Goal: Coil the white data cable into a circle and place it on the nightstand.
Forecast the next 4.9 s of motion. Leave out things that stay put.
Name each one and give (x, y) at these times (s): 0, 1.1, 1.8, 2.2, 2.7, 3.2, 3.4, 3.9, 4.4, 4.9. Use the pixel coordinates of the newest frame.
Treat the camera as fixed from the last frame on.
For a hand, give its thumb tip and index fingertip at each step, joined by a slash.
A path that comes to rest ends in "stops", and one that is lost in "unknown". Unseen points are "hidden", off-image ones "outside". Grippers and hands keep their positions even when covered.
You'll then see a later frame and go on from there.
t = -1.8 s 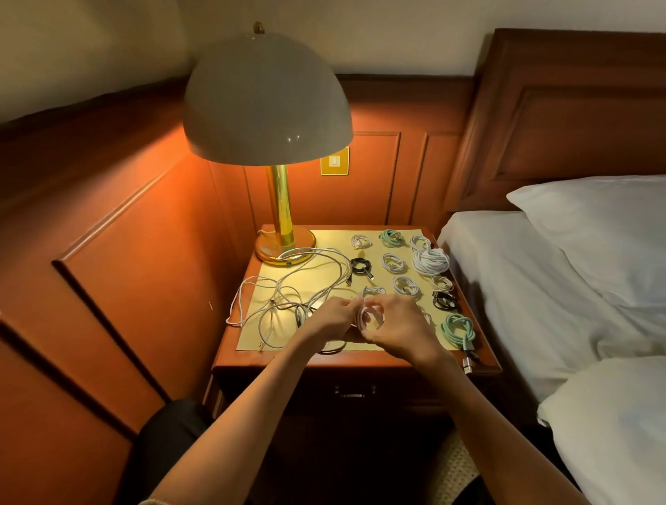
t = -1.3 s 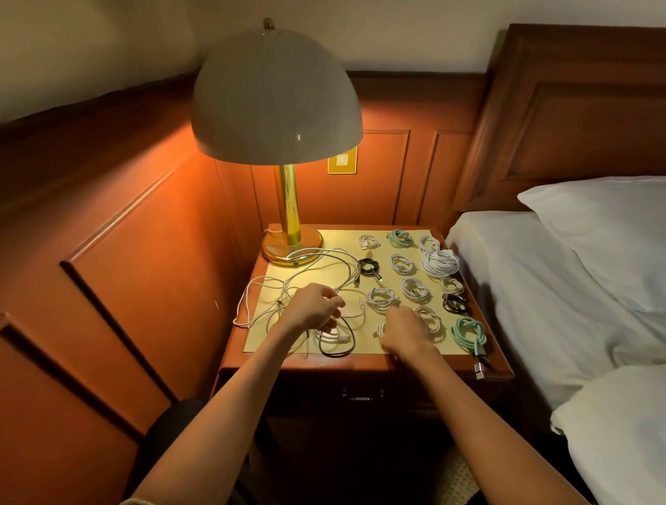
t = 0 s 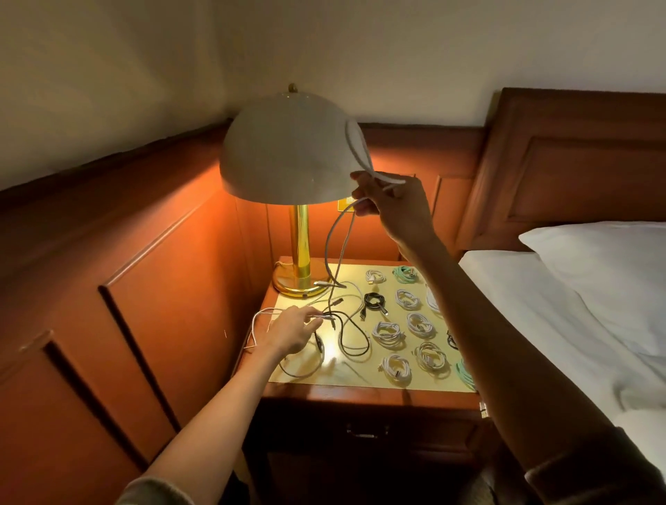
white data cable: (354, 198) (346, 253) (367, 383) (386, 380) (411, 389) (382, 337) (359, 321) (368, 369) (354, 347) (334, 326)
loose black cable: (343, 331) (337, 319) stops
left hand: (321, 319)/(321, 314) (321, 264)/(324, 259) (284, 236)/(309, 254) (328, 283)/(358, 311) (340, 287)/(369, 277) (368, 338)/(388, 359) (346, 296)/(373, 288) (368, 368)/(385, 388) (350, 348)/(356, 356) (316, 303)/(332, 292)
right hand: (364, 181)/(356, 177) (365, 253)/(358, 258) (412, 382)/(363, 360) (377, 292)/(364, 294) (382, 292)/(367, 292) (401, 302)/(394, 305) (373, 325)/(361, 344) (386, 327)/(383, 326) (375, 367)/(371, 361) (348, 376)/(333, 378)

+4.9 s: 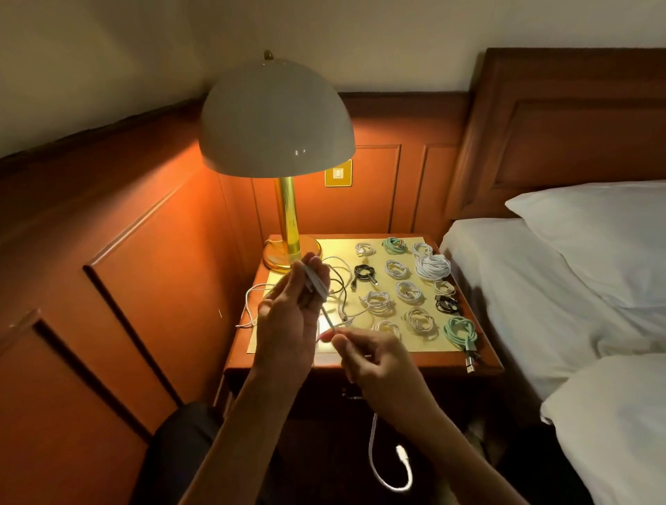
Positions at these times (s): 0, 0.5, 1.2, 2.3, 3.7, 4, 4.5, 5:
white data cable: (317, 286) (331, 336) (354, 332) (346, 338) (352, 315) (348, 316) (353, 293) (342, 296)
left hand: (300, 268)/(316, 258) (333, 312)/(355, 330) (349, 316)/(354, 346) (352, 300)/(343, 332) (353, 276)/(349, 314) (353, 271)/(359, 303) (347, 256)/(353, 288) (335, 254)/(341, 291)
right hand: (334, 336)/(321, 339) (359, 302)/(356, 308) (369, 323)/(371, 314) (373, 308)/(372, 302) (345, 317)/(359, 311) (355, 307)/(353, 281) (385, 275)/(374, 263) (381, 314)/(364, 310)

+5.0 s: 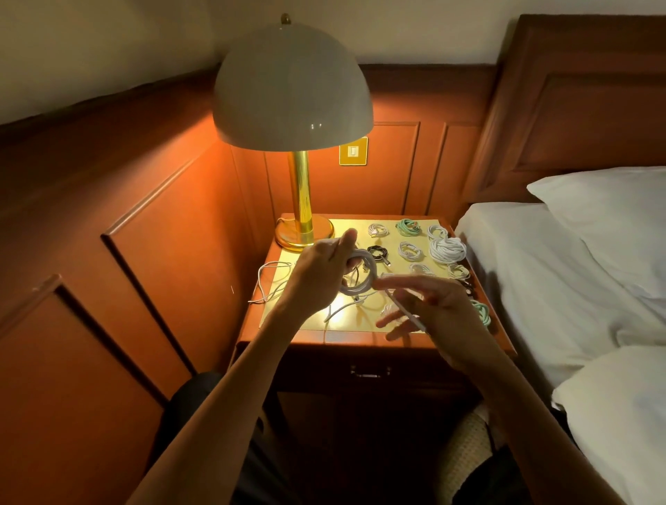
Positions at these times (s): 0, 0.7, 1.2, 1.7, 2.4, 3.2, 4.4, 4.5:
white data cable: (358, 273) (354, 283) (372, 267) (367, 257) (348, 256) (372, 272) (364, 211) (356, 215)
left hand: (352, 230)/(356, 268) (357, 244)/(358, 274) (362, 222)/(369, 260) (357, 216)/(358, 248) (356, 228)/(359, 244) (365, 257)/(370, 269) (342, 247)/(339, 243) (336, 251)/(337, 248)
right hand: (397, 292)/(380, 287) (383, 280)/(379, 265) (374, 273)/(359, 258) (358, 275)/(353, 261) (344, 275)/(340, 279) (392, 296)/(393, 275) (357, 224)/(368, 213) (352, 224)/(362, 214)

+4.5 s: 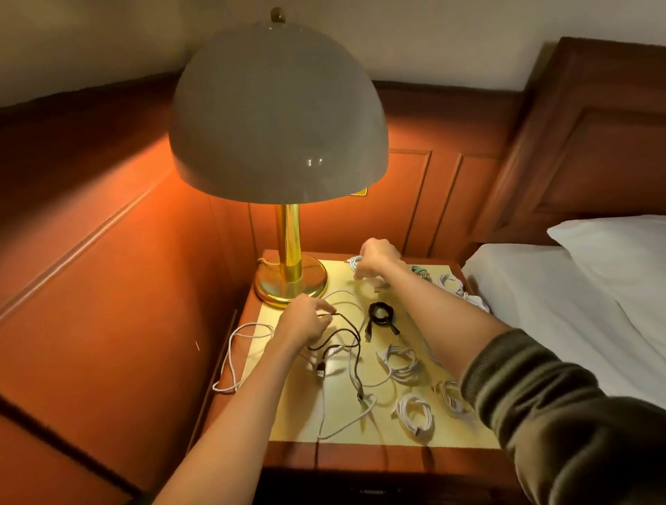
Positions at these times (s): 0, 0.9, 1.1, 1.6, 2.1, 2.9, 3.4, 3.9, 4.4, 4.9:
white data cable: (356, 264) (349, 287) stops
white data cable: (354, 373) (356, 298) (364, 298) (346, 286) (343, 292) (420, 218) (426, 225) outside outside (403, 432)
loose black cable: (342, 340) (342, 340) (342, 340) (343, 358) (343, 378) (364, 375) outside stops
left hand: (332, 315)/(332, 309) (293, 332)/(299, 323) (301, 318)/(307, 313) (343, 305)/(331, 293) (360, 326)/(336, 320) (379, 363)/(350, 309) (328, 300)/(334, 330) (288, 353)/(316, 312) (393, 447)/(432, 458) (346, 346)/(379, 318)
right hand: (351, 278)/(363, 264) (335, 271)/(338, 273) (345, 260)/(346, 264) (335, 278)/(340, 269) (331, 292)/(331, 287) (418, 152)/(414, 152) (453, 196)/(453, 202) outside (488, 393)/(468, 443) (415, 438)/(382, 436)

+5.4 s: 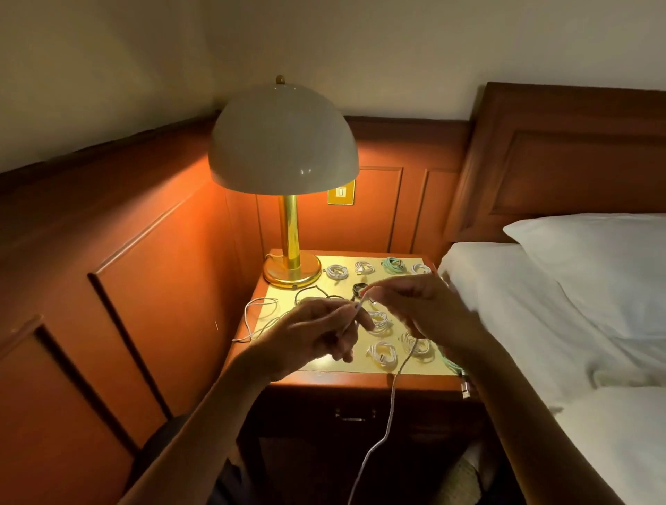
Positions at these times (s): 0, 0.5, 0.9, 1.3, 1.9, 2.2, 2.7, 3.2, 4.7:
white data cable: (357, 309) (372, 315) (327, 280) (352, 324) (353, 321) (326, 286) (361, 302) (348, 342) (354, 348)
left hand: (356, 308)/(378, 330) (363, 310)/(370, 325) (313, 253)/(328, 242) (347, 317)/(363, 343) (346, 316)/(357, 339) (314, 267)/(338, 260) (361, 310)/(360, 309) (351, 297)/(351, 345) (363, 309)/(352, 339)
right hand: (374, 290)/(361, 291) (367, 314)/(368, 314) (339, 308)/(330, 322) (370, 287)/(373, 288) (370, 295)/(367, 293) (348, 300)/(332, 296) (361, 343)/(356, 339) (375, 304)/(369, 312) (362, 338)/(357, 318)

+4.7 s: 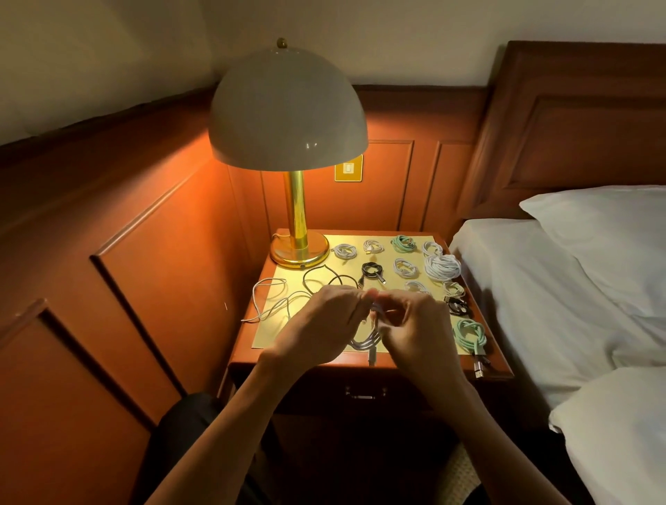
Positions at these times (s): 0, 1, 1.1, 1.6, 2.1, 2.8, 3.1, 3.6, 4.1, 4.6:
white data cable: (365, 329) (371, 319) (370, 322) (376, 315) (382, 329) (366, 304) (360, 303) (353, 304) (351, 304) (351, 290)
left hand: (374, 290)/(363, 320) (367, 280)/(361, 317) (363, 280)/(362, 318) (369, 277)/(384, 305) (375, 292)/(370, 326) (356, 269)/(355, 307) (352, 266)/(347, 306) (344, 269)/(338, 301) (347, 268)/(342, 281) (344, 257)/(340, 277)
right hand: (373, 319)/(367, 298) (370, 313)/(378, 277) (374, 311)/(374, 297) (381, 286)/(379, 278) (400, 268)/(394, 277) (386, 293)/(387, 276) (381, 291)/(369, 288) (369, 291)/(355, 296) (349, 306)/(351, 290) (365, 289)/(359, 283)

